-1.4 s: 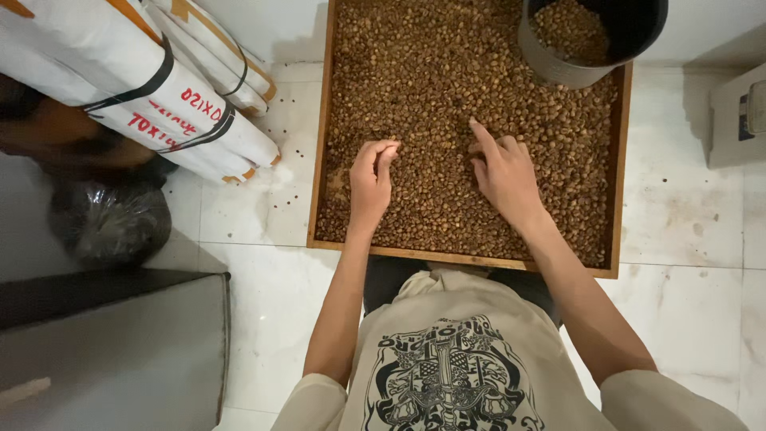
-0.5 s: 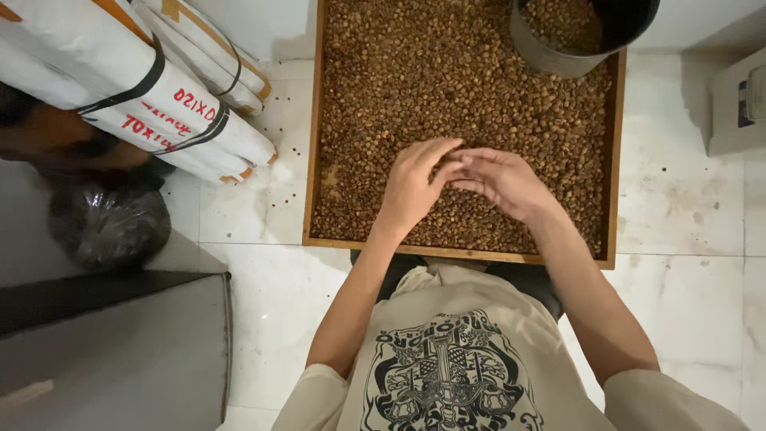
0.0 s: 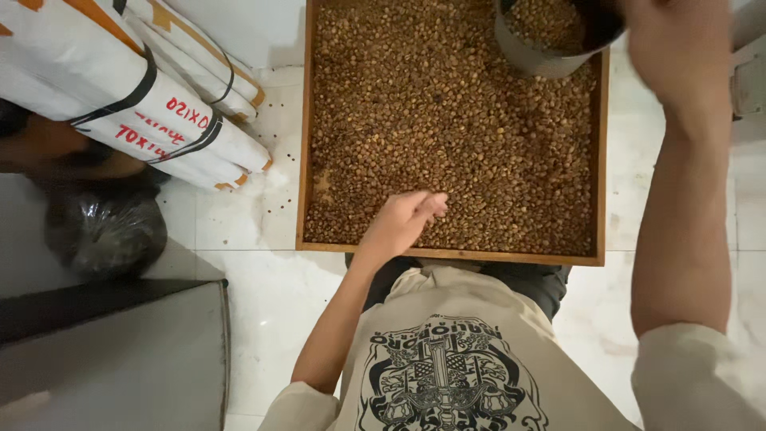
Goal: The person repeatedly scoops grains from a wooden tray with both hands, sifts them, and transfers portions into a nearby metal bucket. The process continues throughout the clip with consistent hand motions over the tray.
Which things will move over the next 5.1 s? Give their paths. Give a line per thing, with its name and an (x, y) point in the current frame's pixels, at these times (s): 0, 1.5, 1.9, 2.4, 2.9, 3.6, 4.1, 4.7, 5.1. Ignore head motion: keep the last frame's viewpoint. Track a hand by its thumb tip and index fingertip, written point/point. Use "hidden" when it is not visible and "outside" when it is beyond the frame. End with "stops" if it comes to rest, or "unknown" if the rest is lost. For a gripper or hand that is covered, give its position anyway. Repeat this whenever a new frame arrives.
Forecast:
small pinch of brown coffee beans: hidden hidden hidden hidden (415, 138) (433, 151) (443, 174) hidden hidden
left hand: (441, 197)/(444, 214) (348, 159)/(365, 150) (407, 147)/(410, 133) (416, 147)/(422, 129) (416, 147)/(419, 132) (419, 151)/(423, 142) (441, 178)/(434, 157) (395, 149)/(392, 142) (393, 157)/(389, 150)

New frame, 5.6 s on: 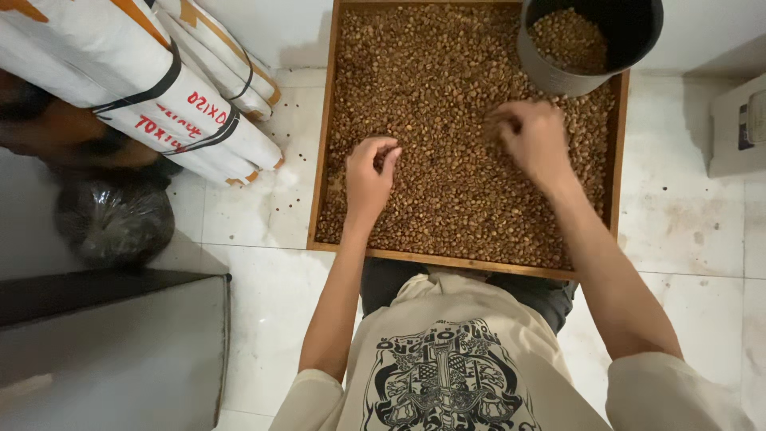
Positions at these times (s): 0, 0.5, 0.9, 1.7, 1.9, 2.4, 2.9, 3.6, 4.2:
small pinch of brown coffee beans: hidden (485, 149) (454, 161) hidden hidden hidden hidden hidden hidden
left hand: (397, 147)/(396, 141) (412, 133)/(417, 122) (453, 162)/(451, 138) (420, 161)/(416, 145) (405, 159)/(401, 144) (402, 162)/(396, 149) (401, 163)/(398, 150) (397, 165)/(395, 152) (389, 161)/(387, 151)
right hand: (504, 122)/(498, 110) (489, 156)/(486, 145) (455, 168)/(458, 155) (627, 79)/(619, 64) (568, 136)/(573, 103) (524, 142)/(517, 116) (483, 161)/(472, 148) (492, 121)/(489, 99) (430, 165)/(447, 117)

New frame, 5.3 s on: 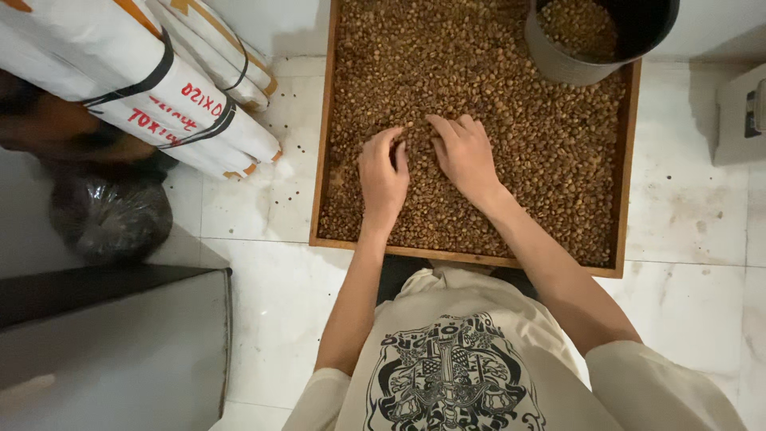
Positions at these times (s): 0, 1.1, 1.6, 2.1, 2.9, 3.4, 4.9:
left hand: (401, 143)/(401, 129) (410, 150)/(412, 145) (410, 157)/(413, 149) (413, 159)/(415, 150) (463, 197)/(453, 163) (430, 180)/(421, 163) (420, 175)/(422, 167)
right hand: (438, 141)/(431, 119) (512, 98)/(509, 77) (491, 97)/(491, 74) (484, 100)/(483, 81) (515, 167)/(505, 156) (610, 127)/(614, 98) (494, 189)/(489, 183)

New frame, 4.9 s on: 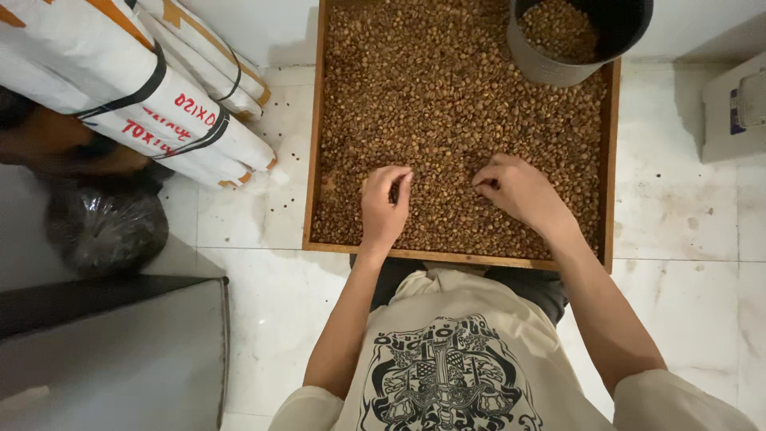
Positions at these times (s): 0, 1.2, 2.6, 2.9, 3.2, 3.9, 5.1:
left hand: (409, 176)/(410, 169) (514, 71)/(520, 57) (407, 146)/(416, 121) (400, 149)/(402, 130) (384, 153)/(386, 139) (378, 159)/(380, 145) (375, 158)/(376, 144)
right hand: (482, 189)/(477, 183) (497, 179)/(497, 164) (503, 119)/(495, 102) (482, 114)/(477, 91) (495, 121)/(491, 96) (629, 81)/(617, 64) (446, 154)/(438, 146)

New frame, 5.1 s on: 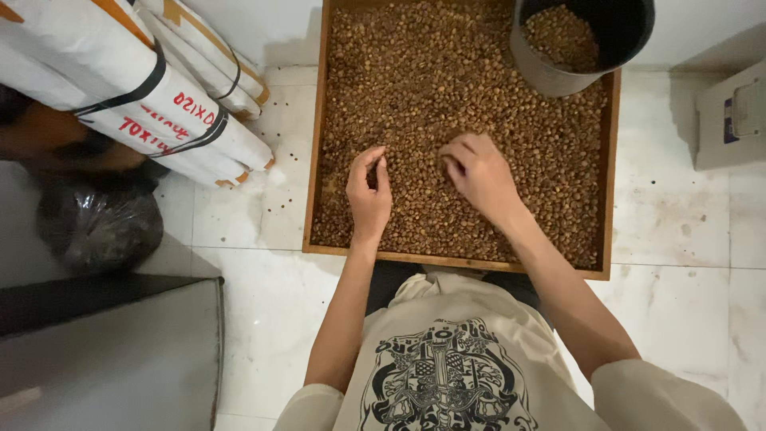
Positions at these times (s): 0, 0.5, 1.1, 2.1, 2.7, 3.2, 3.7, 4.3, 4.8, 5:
left hand: (378, 162)/(380, 148) (379, 162)/(381, 148) (379, 163)/(381, 149) (382, 164)/(384, 151) (376, 165)/(379, 152) (380, 164)/(383, 151) (376, 166)/(378, 153) (363, 157)/(356, 146) (369, 157)/(357, 146) (371, 158)/(359, 146)
right hand: (449, 159)/(442, 152) (451, 155)/(440, 138) (455, 157)/(446, 135) (545, 102)/(535, 88) (493, 110)/(491, 89) (584, 52)/(597, 17) (459, 61)/(457, 39) (409, 175)/(404, 153) (437, 156)/(450, 97) (457, 156)/(456, 103)

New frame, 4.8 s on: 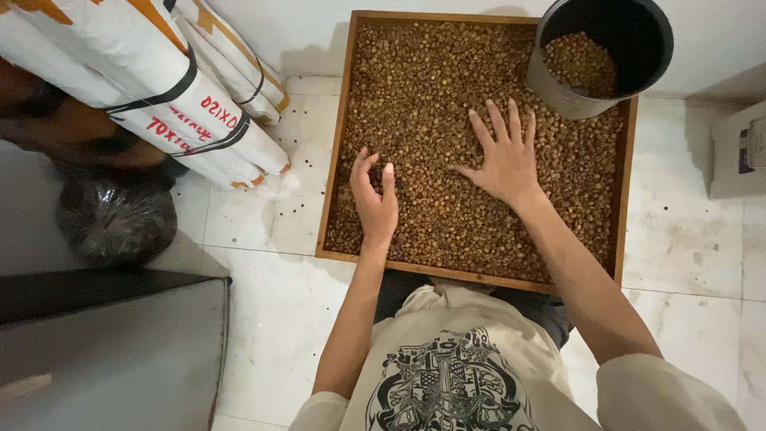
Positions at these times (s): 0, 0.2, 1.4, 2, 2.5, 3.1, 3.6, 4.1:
right hand: (453, 169)/(470, 113) (472, 170)/(475, 119) (481, 182)/(471, 166) (589, 147)/(585, 133) (548, 137)/(546, 120) (537, 144)/(531, 135) (589, 104)/(599, 87) (530, 162)/(521, 151)

